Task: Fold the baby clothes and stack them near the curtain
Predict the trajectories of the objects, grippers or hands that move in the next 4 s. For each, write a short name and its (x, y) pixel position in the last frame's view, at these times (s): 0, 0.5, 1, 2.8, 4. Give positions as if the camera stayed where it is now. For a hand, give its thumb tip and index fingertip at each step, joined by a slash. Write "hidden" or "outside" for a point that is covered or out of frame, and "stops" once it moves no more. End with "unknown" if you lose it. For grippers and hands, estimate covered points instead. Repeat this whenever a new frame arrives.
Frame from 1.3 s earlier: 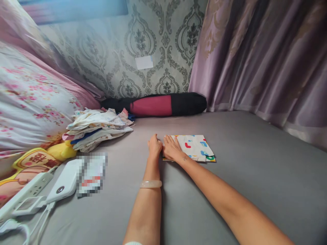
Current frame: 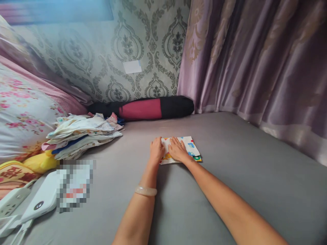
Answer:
folded baby garment with colorful print: (180, 150) (180, 150) (178, 149) (268, 143) (270, 148)
left hand: (160, 145)/(162, 137) (173, 147)/(170, 141) (155, 144)/(153, 146) (244, 143)/(246, 146) (198, 147)/(200, 147)
right hand: (170, 144)/(171, 138) (178, 148)/(178, 140) (193, 141)/(195, 146) (280, 132)/(278, 133) (275, 143)/(281, 142)

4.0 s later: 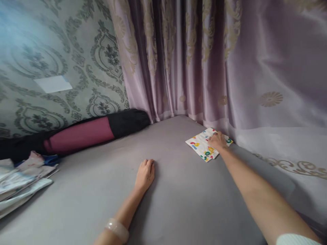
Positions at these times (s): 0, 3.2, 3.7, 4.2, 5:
white baby shirt with blue trim: hidden outside outside outside (99, 155)
left hand: (152, 164)/(155, 162) outside outside outside (101, 133)/(102, 120)
right hand: (211, 137)/(215, 135) (154, 176)/(151, 169) (153, 176)/(150, 170) (153, 177)/(148, 172) (109, 173)/(103, 164)

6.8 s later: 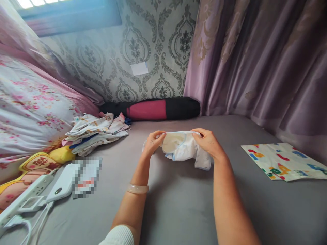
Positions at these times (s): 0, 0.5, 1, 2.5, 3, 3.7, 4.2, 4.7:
white baby shirt with blue trim: (184, 147) (189, 147) (187, 146) (178, 133) (173, 130) (170, 185) (176, 185) (175, 177)
left hand: (166, 134)/(167, 134) (166, 146)/(165, 139) (164, 138)/(163, 137) unknown
right hand: (192, 133)/(189, 132) (197, 130)/(198, 132) (198, 130)/(199, 131) (199, 114)/(201, 115) (200, 110)/(199, 112) (215, 144)/(211, 139) (191, 146)/(190, 148) (186, 145)/(187, 147)

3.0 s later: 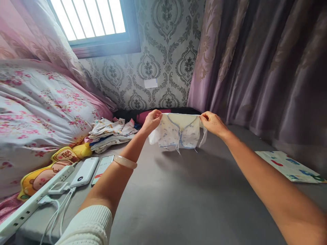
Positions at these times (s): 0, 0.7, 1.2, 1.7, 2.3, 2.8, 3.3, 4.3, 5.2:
white baby shirt with blue trim: (179, 132) (178, 163) (180, 179) (178, 176) (178, 160) (178, 160) (179, 158) stops
left hand: (162, 115)/(163, 116) (146, 137)/(148, 137) (159, 146)/(160, 148) (161, 148)/(162, 149) (164, 138)/(165, 140) (168, 139)/(167, 139) (161, 139)/(156, 144) (146, 146)/(144, 146) (143, 145)/(142, 144)
right hand: (200, 117)/(199, 119) (208, 135)/(206, 135) (193, 147)/(192, 149) (189, 148)/(189, 150) (188, 140)/(188, 142) (185, 139)/(187, 140) (197, 139)/(200, 147) (211, 153)/(209, 153) (220, 150)/(220, 149)

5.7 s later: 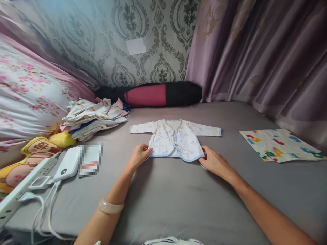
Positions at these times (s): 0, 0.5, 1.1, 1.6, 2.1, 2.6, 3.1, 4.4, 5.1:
left hand: (153, 148)/(150, 150) (149, 150)/(148, 145) (171, 151)/(172, 149) (172, 149)/(174, 148) (170, 143)/(171, 148) (170, 143)/(168, 138) (170, 146)/(168, 136) (169, 147)/(168, 141) (169, 148)/(168, 140)
right hand: (203, 157)/(200, 151) (204, 155)/(201, 147) (181, 155)/(180, 156) (183, 149)/(181, 151) (172, 143)/(171, 144) (192, 136)/(189, 135) (198, 150)/(198, 146) (176, 126)/(173, 128) (172, 123)/(171, 124)

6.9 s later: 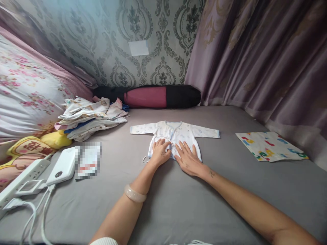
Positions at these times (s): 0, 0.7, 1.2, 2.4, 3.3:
left hand: (168, 151)/(172, 144) (152, 144)/(151, 142) (152, 145)/(152, 140) (188, 142)/(191, 143) (201, 146)/(196, 139)
right hand: (176, 156)/(175, 145) (168, 142)/(165, 143) (158, 130)/(159, 126) (197, 137)/(195, 137) (204, 130)/(201, 131)

